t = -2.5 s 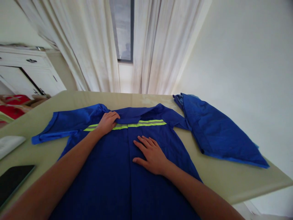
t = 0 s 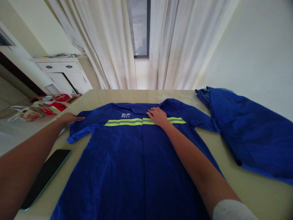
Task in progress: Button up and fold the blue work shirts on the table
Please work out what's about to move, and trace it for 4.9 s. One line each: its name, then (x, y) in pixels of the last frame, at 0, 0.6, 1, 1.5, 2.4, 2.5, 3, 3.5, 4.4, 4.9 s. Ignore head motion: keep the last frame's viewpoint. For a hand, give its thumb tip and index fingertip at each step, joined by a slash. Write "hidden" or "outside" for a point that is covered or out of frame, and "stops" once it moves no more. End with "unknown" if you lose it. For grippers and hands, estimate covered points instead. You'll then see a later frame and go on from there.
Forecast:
right hand: (147, 112)/(147, 111) (148, 113)/(147, 111) (147, 113)/(147, 111) (147, 113)/(148, 111) (165, 106)/(170, 102) (164, 106)/(169, 102) (202, 113)/(212, 115) (216, 112)/(214, 108) (174, 126)/(171, 117) (172, 128)/(168, 121)

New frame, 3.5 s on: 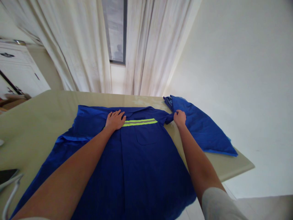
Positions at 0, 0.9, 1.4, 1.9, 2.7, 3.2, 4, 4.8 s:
blue work shirt with reflective stripe: (122, 154) (121, 155) (120, 158) (120, 158) (120, 158) (121, 158) (124, 157) (123, 160)
left hand: (125, 116)/(124, 112) (124, 116)/(123, 112) (108, 124)/(104, 120) (111, 129)/(107, 121) (107, 129)/(107, 124) (108, 130)/(108, 123) (109, 129)/(109, 124) (110, 129)/(110, 122)
right hand: (176, 113)/(175, 110) (149, 126)/(146, 119) (147, 128)/(143, 122) (145, 129)/(142, 122) (142, 120)/(139, 116) (143, 117)/(143, 114) unknown

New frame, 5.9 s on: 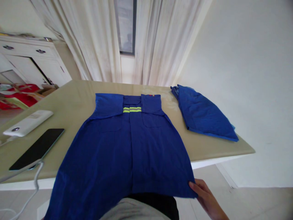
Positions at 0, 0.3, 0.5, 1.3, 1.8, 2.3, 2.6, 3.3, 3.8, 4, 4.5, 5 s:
blue work shirt with reflective stripe: (130, 139) (133, 135) (137, 130) (130, 115) (130, 136) (131, 139) (131, 140) (131, 135) (129, 142) stops

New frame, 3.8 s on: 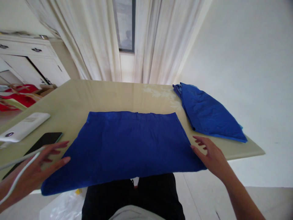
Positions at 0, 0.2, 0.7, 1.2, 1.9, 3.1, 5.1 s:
blue work shirt with reflective stripe: (132, 145) (132, 145) (132, 145) (132, 145) (132, 147) (229, 126) (210, 103)
left hand: (68, 156)/(69, 144) (113, 136)/(113, 123) (116, 149)/(119, 134) (107, 154)/(109, 136) unknown
right hand: (191, 144)/(192, 137) (159, 134)/(160, 117) (146, 144)/(148, 128) (163, 145)/(165, 132) (172, 122)/(177, 120) (243, 68)/(254, 67) (229, 42)/(230, 49)

